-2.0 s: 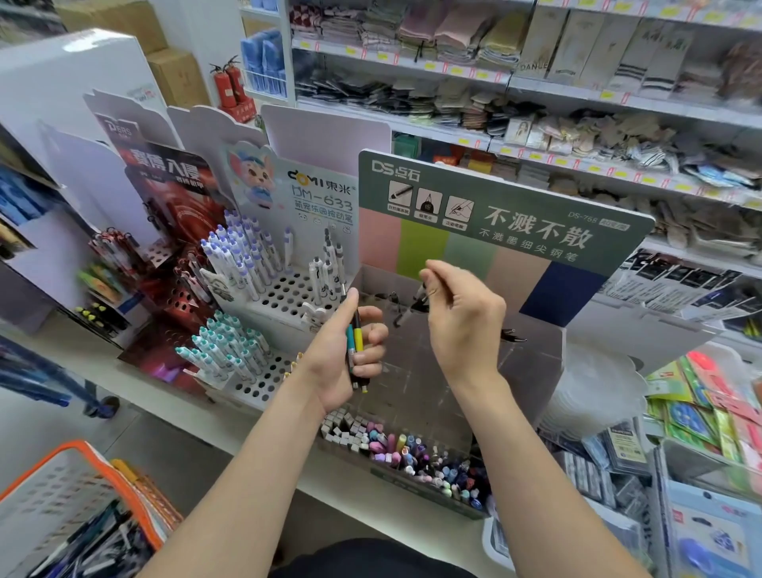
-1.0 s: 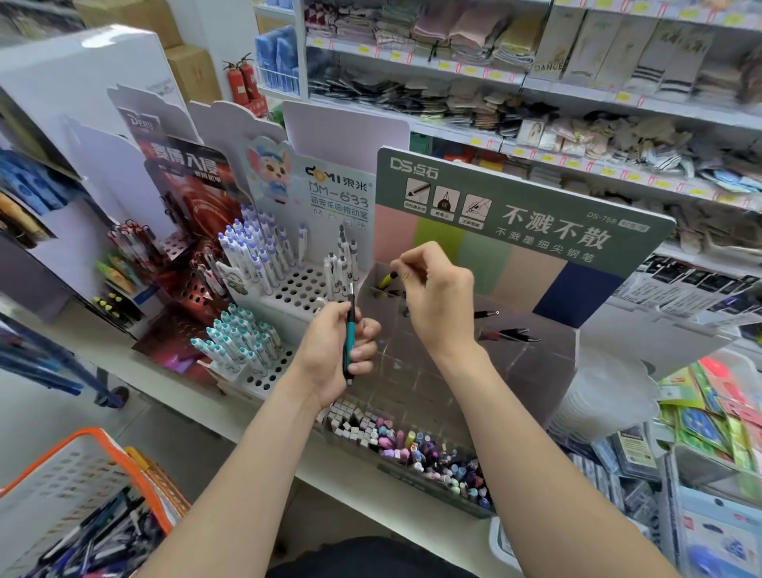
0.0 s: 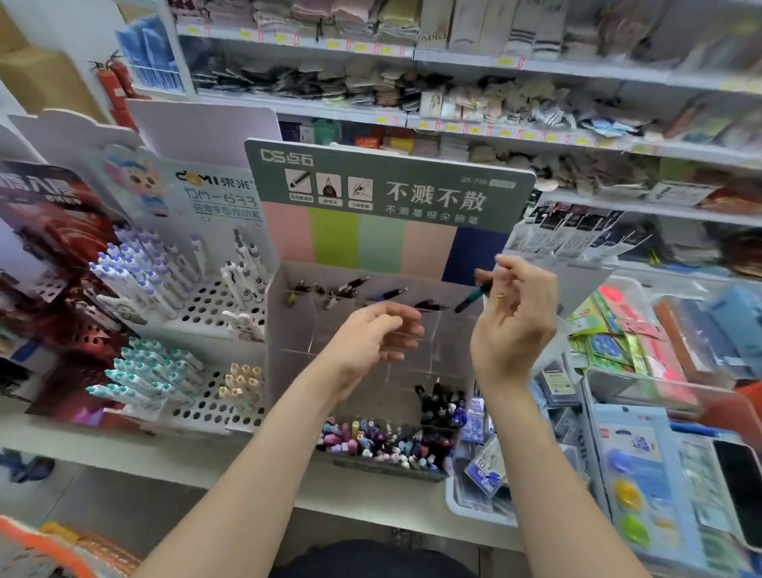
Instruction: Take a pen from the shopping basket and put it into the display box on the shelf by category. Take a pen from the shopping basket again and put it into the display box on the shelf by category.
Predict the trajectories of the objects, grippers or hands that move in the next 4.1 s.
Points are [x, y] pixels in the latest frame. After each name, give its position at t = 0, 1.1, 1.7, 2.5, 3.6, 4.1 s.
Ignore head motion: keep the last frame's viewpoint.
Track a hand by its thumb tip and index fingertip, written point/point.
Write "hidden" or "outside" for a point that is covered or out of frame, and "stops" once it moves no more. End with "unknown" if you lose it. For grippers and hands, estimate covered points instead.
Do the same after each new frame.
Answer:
teal and black pen: [475, 294] [469, 320] stops
left hand: [391, 322]/[414, 321] [222, 400]/[240, 404] outside outside outside outside
right hand: [512, 270]/[505, 262] [290, 447]/[273, 448] outside outside outside outside

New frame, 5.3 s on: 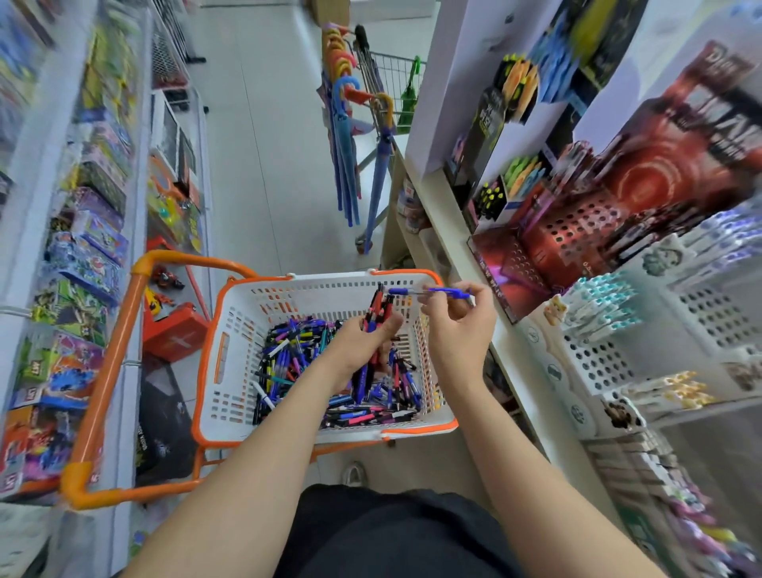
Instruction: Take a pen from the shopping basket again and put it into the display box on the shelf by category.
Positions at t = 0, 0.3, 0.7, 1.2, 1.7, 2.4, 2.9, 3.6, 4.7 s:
bunch of assorted pens: [375, 334] [370, 317] [400, 317] [438, 322] [512, 374] [650, 490] [696, 502] [697, 529] [706, 524]
left hand: [406, 315]/[396, 339] [396, 292]/[402, 310] [420, 294]/[415, 302] [461, 324]/[461, 319] [553, 371]/[556, 367] [693, 492]/[712, 486] [730, 487]/[742, 489] [740, 542]/[753, 552] [750, 511]/[755, 533]
right hand: [437, 296]/[447, 293] [388, 334]/[383, 312] [411, 343]/[385, 338] [448, 330]/[427, 320] [566, 357]/[547, 344] outside [724, 560]/[739, 535] [759, 513]/[748, 536] [759, 552]/[745, 547]

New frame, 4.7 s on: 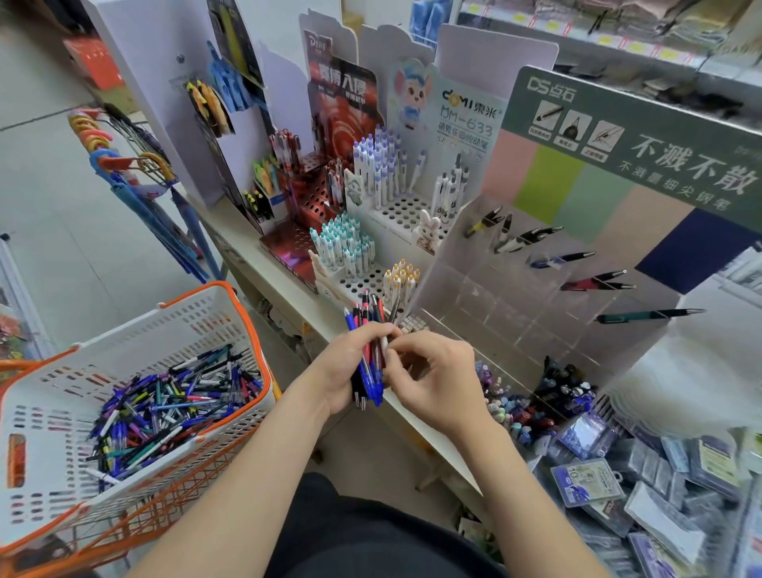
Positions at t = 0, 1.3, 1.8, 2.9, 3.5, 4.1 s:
bunch of assorted pens: [368, 352] [379, 352] [397, 362] [373, 348] [382, 372] [394, 356]
left hand: [397, 327]/[407, 341] [399, 305]/[416, 328] [429, 348]/[429, 356] [402, 327]/[404, 338] [424, 363]/[421, 364] [402, 302]/[425, 334]
right hand: [396, 350]/[388, 353] [408, 367]/[405, 354] [422, 310]/[413, 286] [400, 350]/[391, 344] [403, 330]/[408, 336] [449, 307]/[452, 301]

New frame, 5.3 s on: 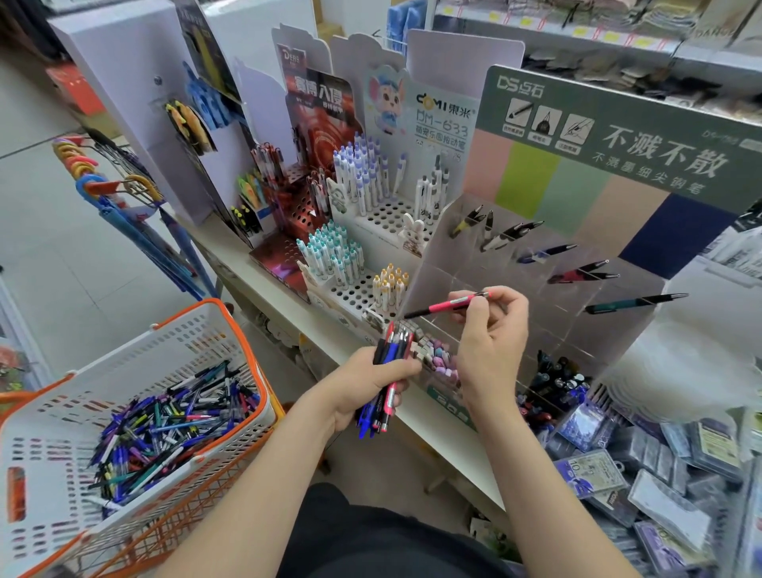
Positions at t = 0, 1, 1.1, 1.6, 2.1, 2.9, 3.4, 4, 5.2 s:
bunch of assorted pens: [385, 381] [396, 331] [403, 330] [425, 342] [426, 321] [444, 308] [425, 303] [407, 302] [445, 285]
red pen: hidden hidden hidden [451, 311] [454, 295] [540, 295] [499, 263] [455, 269] [455, 269]
white and black pen: hidden hidden hidden hidden hidden [457, 287] [431, 280] [426, 283] [492, 233]
left hand: [422, 367]/[410, 372] [432, 324]/[421, 312] [428, 320]/[423, 311] [453, 332]/[460, 327] [452, 315]/[463, 312] [462, 292]/[473, 289] [437, 290]/[450, 289] [426, 283]/[434, 286] [466, 266]/[473, 264]
right hand: [479, 305]/[482, 296] [417, 359]/[397, 342] [419, 366]/[400, 347] [461, 296]/[446, 286] [463, 276]/[455, 271] [566, 296]/[560, 282] [524, 266]/[521, 252] [477, 285]/[464, 257] [512, 225]/[513, 215]

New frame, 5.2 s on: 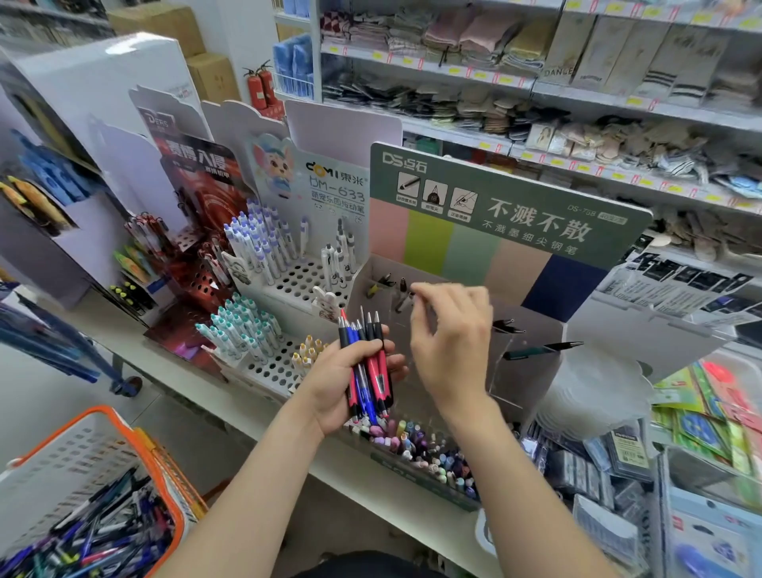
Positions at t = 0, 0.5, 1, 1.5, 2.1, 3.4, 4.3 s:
bunch of assorted pens: [366, 367] [386, 377] [421, 384] [425, 388] [420, 383] [364, 374] [387, 384]
white and black pen: [405, 299] [430, 291] stops
pink and black pen: [383, 364] [428, 368] [496, 326] hidden hidden [502, 328] [502, 328]
pink and black pen: hidden [403, 366] [442, 365] [474, 366] [492, 329] hidden [508, 322]
pink and black pen: hidden hidden [435, 401] [441, 405] [437, 379] [489, 293] [504, 332]
black pen: hidden hidden hidden hidden hidden [377, 350] [410, 366]
red pen: hidden hidden hidden hidden hidden [359, 344] [381, 349]
pink and black pen: hidden hidden hidden hidden hidden [359, 392] [377, 395]
left hand: [384, 345]/[391, 337] [410, 352]/[420, 356] [444, 352]/[455, 363] [452, 359]/[455, 369] [445, 364]/[453, 368] [378, 340]/[391, 345] [405, 356]/[419, 359]
right hand: [421, 298]/[420, 288] [453, 314]/[443, 311] [511, 311]/[509, 300] [509, 312]/[496, 319] [505, 319]/[499, 302] [523, 300]/[510, 290] [428, 330]/[421, 319]

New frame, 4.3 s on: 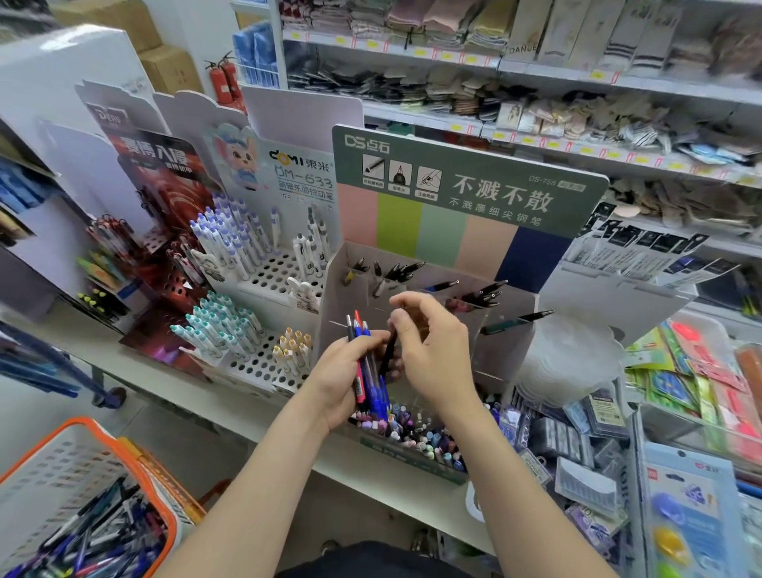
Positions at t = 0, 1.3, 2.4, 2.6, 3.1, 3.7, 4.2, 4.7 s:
bunch of assorted pens: [368, 367] [344, 367] [337, 372] [336, 371] [332, 377] [314, 373] [347, 361] hidden
blue pen: [375, 372] [408, 301] [429, 291] stops
blue pen: hidden [352, 384] [388, 309] [428, 291] stops
red pen: [360, 334] [349, 340] [349, 340] [347, 338] [354, 354] [347, 321] hidden hidden
blue pen: hidden hidden [331, 378] [330, 377] [338, 380] [322, 357] [376, 314] [439, 301]
pink and black pen: [358, 379] [340, 385] [337, 386] [336, 383] [332, 385] [310, 389] [346, 365] [374, 345]
left hand: [383, 338]/[397, 340] [349, 330]/[366, 338] [349, 357]/[370, 344] [346, 350]/[357, 338] [350, 357]/[363, 351] [331, 325]/[332, 347] [361, 306]/[380, 334] [383, 314]/[388, 327]
right hand: [403, 311]/[396, 300] [434, 288]/[430, 284] [415, 285]/[408, 279] [381, 327]/[373, 317] [364, 309]/[362, 300] [356, 309]/[352, 310] [405, 279]/[402, 279] [449, 281]/[450, 275]

